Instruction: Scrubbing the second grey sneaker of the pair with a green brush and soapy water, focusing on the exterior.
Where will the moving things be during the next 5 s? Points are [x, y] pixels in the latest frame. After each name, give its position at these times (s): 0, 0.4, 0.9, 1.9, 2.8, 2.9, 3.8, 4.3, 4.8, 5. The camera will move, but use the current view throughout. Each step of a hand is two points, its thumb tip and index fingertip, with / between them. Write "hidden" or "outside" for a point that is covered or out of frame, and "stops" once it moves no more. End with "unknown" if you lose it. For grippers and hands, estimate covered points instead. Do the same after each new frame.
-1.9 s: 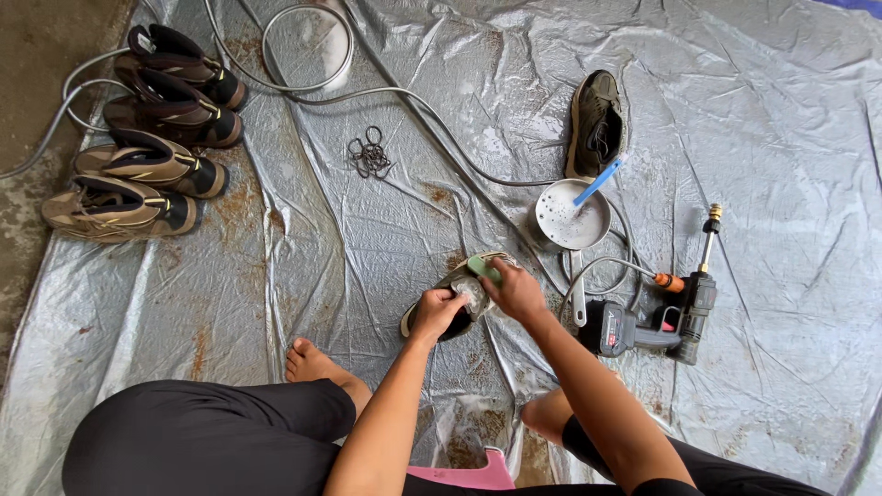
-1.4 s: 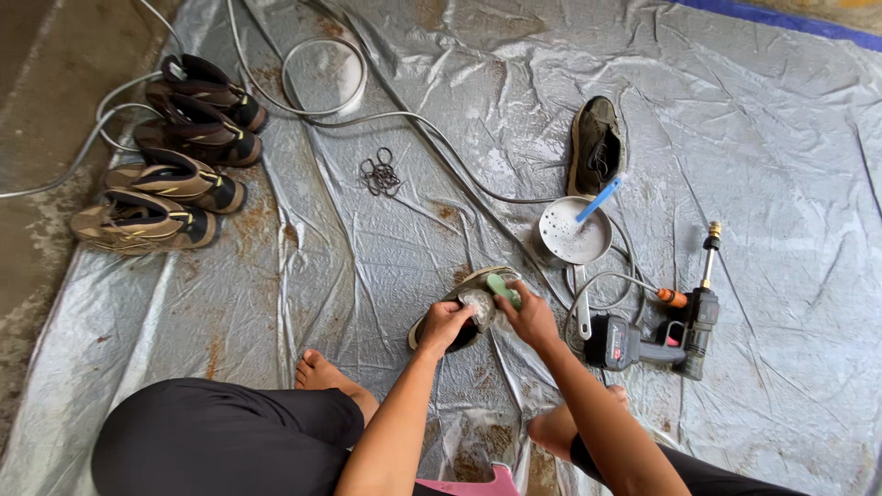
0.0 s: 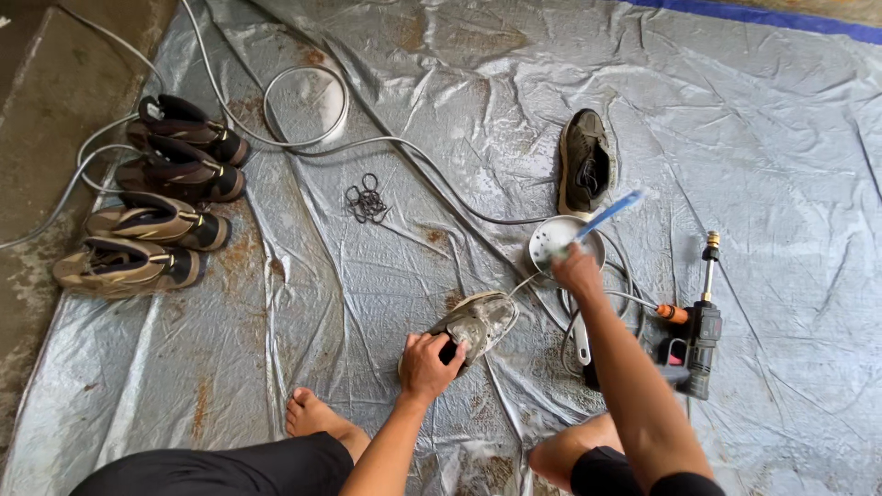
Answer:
soapy grey sneaker: [470, 328] [457, 338] [457, 343] [461, 335] [453, 333] stops
green scrub brush: [560, 251] [493, 308] [481, 315] [507, 314] [489, 320] [470, 326] [466, 326] [456, 326] [469, 321] [465, 325]
left hand: [465, 345]/[449, 353] [468, 342]/[462, 360] [466, 346]/[461, 359] [468, 348]/[466, 349] [464, 349]/[465, 336] stops
right hand: [547, 259]/[559, 251] [493, 321]/[492, 302] [479, 332]/[483, 311] [501, 329]/[508, 311] [480, 331]/[485, 321] [465, 343]/[468, 325] [464, 342]/[464, 328] [453, 345]/[455, 326] [461, 337]/[463, 319] [459, 340]/[461, 323]

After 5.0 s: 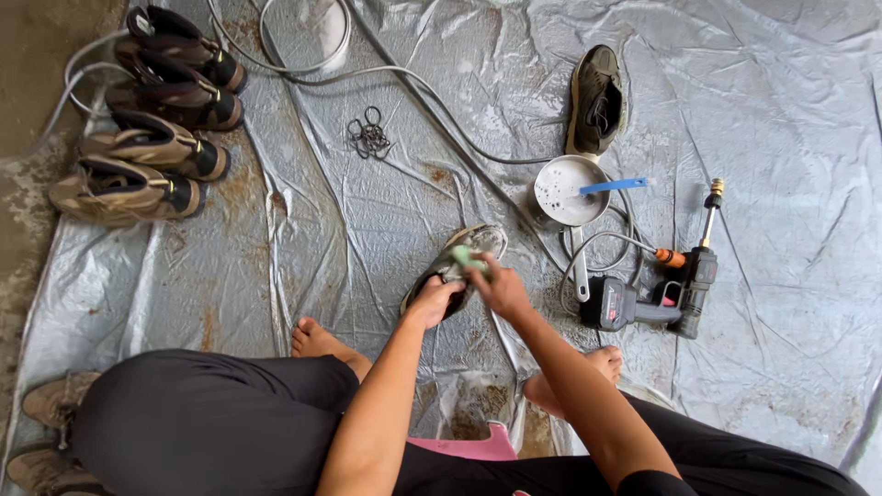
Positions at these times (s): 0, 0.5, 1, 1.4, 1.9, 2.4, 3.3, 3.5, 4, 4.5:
green scrub brush: [470, 260] [467, 262] [493, 260] [495, 250] [553, 188] [484, 224] [470, 223] [434, 252] [471, 227] [452, 251]
left hand: [473, 285]/[471, 275] [450, 254]/[459, 259] [453, 255]/[465, 262] [454, 252]/[463, 259] [463, 264]/[455, 273] [454, 267]/[460, 264] [452, 272]/[457, 274] stops
right hand: [464, 275]/[466, 259] [460, 280]/[462, 262] [485, 269]/[488, 261] [489, 265]/[491, 254] [540, 200]/[551, 195] [483, 243]/[483, 226] [470, 240]/[475, 227] [437, 266]/[436, 255] [477, 244]/[481, 229] [457, 267]/[461, 252]

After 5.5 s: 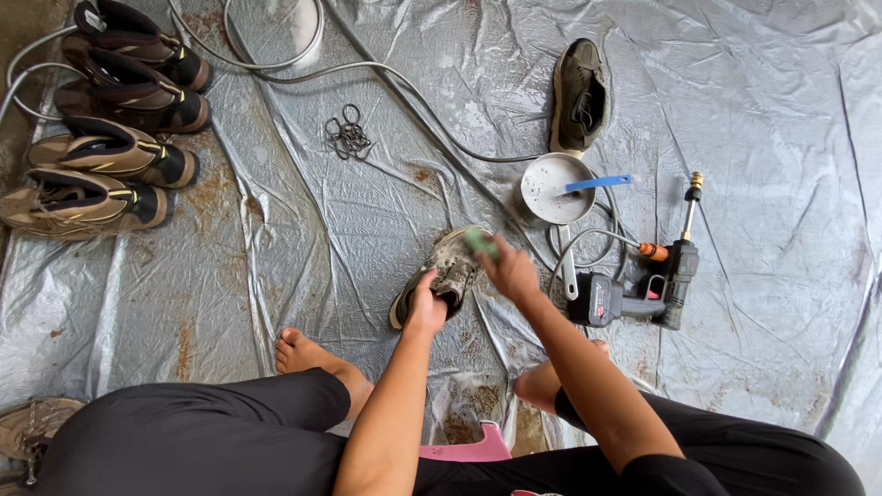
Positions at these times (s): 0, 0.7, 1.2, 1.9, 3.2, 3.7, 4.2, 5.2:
soapy grey sneaker: [441, 276] [455, 273] [465, 260] [456, 253] [415, 245] [405, 231] [402, 227] [396, 228]
green scrub brush: [481, 242] [561, 208] [557, 195] stops
cordless pressure washer gun: [653, 291] [653, 291] [650, 288] [732, 262] [640, 298] [614, 296] [629, 287] [569, 264]
left hand: [439, 268]/[446, 271] [462, 307]/[447, 303] [468, 291]/[455, 292] [461, 272]/[450, 276] [412, 245]/[407, 254] [424, 256]/[378, 249] [417, 256]/[388, 253] [412, 255]/[373, 253]
right hand: [476, 258]/[484, 242] [570, 220]/[581, 206] [641, 304]/[634, 313] [734, 243]/[737, 247] [614, 324]/[641, 320] [608, 329]/[624, 297] [613, 309]/[641, 342] [547, 271]/[572, 304]

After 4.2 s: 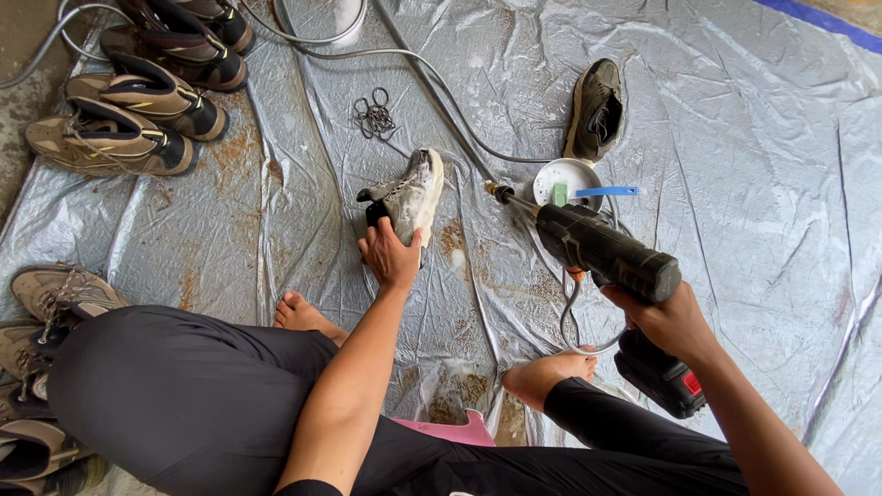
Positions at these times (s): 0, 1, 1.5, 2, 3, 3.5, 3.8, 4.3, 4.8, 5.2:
soapy grey sneaker: [409, 204] [403, 206] [403, 206] [402, 207] [403, 206] [398, 206] [400, 206] [400, 205] [405, 204] [453, 220]
cordless pressure washer gun: [623, 273] [568, 247] [561, 247] [557, 245] [609, 227] [623, 236] [657, 218] [689, 309] [639, 298] [647, 294]
left hand: [420, 234]/[392, 227] [415, 234]/[377, 228] [415, 235]/[376, 229] [416, 233]/[376, 228] [415, 232]/[379, 229] [413, 232]/[381, 232] [412, 233]/[381, 234] [411, 232]/[380, 233] [417, 231]/[390, 236] [453, 240]/[430, 250]
right hand: [605, 292]/[628, 326] [546, 252]/[567, 285] [540, 254]/[558, 283] [534, 250]/[555, 282] [588, 237]/[606, 260] [600, 247]/[611, 264] [644, 216]/[654, 228] [705, 304]/[690, 299] [636, 293]/[628, 298] [622, 227]/[629, 228]

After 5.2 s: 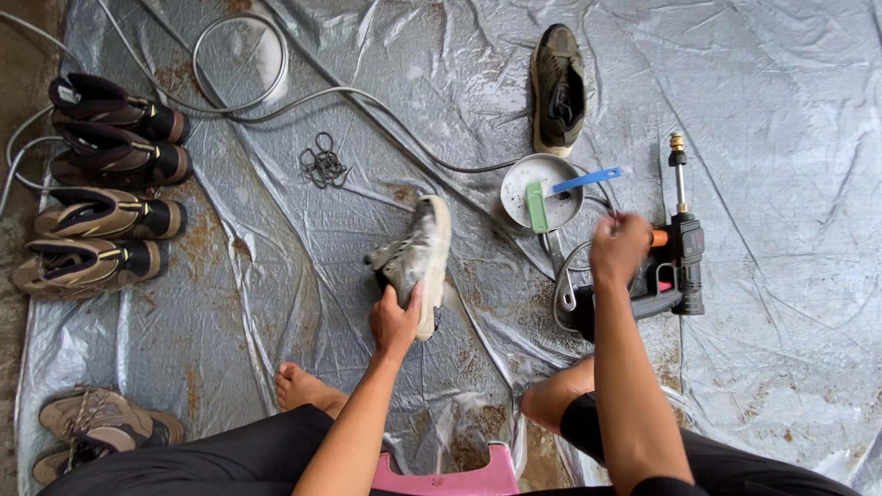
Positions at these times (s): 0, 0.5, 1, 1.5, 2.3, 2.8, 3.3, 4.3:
soapy grey sneaker: [416, 263] [402, 275] [407, 308] [410, 309] [430, 321] [446, 306] [445, 312] [445, 315]
green scrub brush: [536, 207] [527, 178] [407, 277] [408, 304] [473, 268] [445, 319] [474, 274] [473, 269]
left hand: [419, 287]/[401, 301] [380, 290]/[390, 299] [405, 322]/[383, 299] [405, 329]/[389, 317] [468, 350]/[450, 337] [455, 317]/[457, 315] [458, 316]/[453, 316] [427, 310]/[439, 311]
right hand: [608, 220]/[617, 218] [531, 193]/[545, 191] [402, 296]/[408, 278] [420, 323]/[423, 296] [470, 283]/[477, 272] [453, 325]/[450, 312] [471, 290]/[481, 279] [468, 281]/[481, 273]

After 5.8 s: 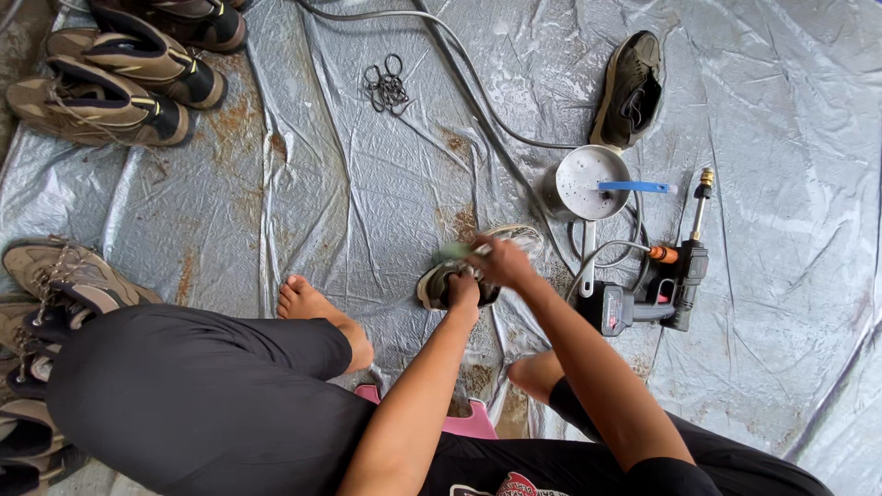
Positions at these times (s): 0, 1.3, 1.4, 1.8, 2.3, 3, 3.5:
soapy grey sneaker: [475, 270] [479, 269] [478, 266] [480, 257] [479, 247] [474, 254] [470, 248]
green scrub brush: [463, 251] [522, 247] [541, 245] [532, 254] [482, 270] [510, 263] [487, 264]
left hand: [468, 264]/[463, 274] [481, 274]/[475, 274] [484, 261]/[476, 264] [456, 239]/[470, 250] [465, 230]/[477, 239] [470, 251]/[470, 248] [457, 238]/[461, 235]
right hand: [456, 260]/[467, 251] [513, 262]/[524, 251] [527, 257]/[540, 249] [519, 267]/[532, 259] [478, 284]/[485, 271] [501, 278]/[510, 265] [485, 278]/[491, 267]

